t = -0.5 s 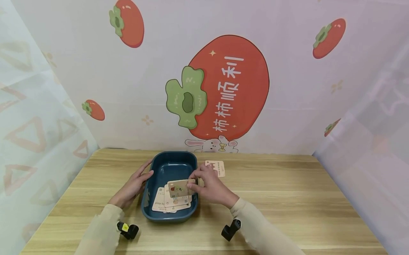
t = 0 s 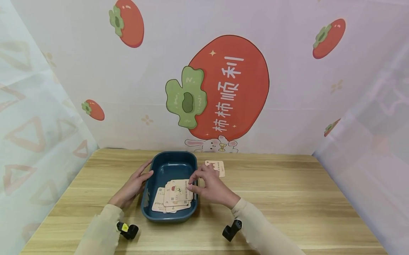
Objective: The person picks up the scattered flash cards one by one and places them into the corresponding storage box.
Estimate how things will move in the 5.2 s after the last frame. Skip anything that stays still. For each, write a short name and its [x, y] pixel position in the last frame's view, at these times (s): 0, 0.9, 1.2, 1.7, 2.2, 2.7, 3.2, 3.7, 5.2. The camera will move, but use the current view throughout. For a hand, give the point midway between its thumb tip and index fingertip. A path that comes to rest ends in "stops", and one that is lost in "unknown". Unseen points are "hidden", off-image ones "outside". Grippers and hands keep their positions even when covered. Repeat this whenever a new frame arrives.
right hand: [188, 188] [208, 184] [215, 184] [218, 177] [217, 173] [217, 170] [217, 170] [218, 170] [225, 173]

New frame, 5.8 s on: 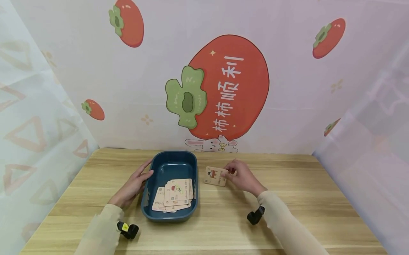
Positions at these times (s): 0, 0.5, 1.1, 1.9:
flash card with a red and black picture: [215, 176] [218, 171] [202, 170] [180, 186]
right hand: [222, 176] [225, 172] [211, 171] [187, 185]

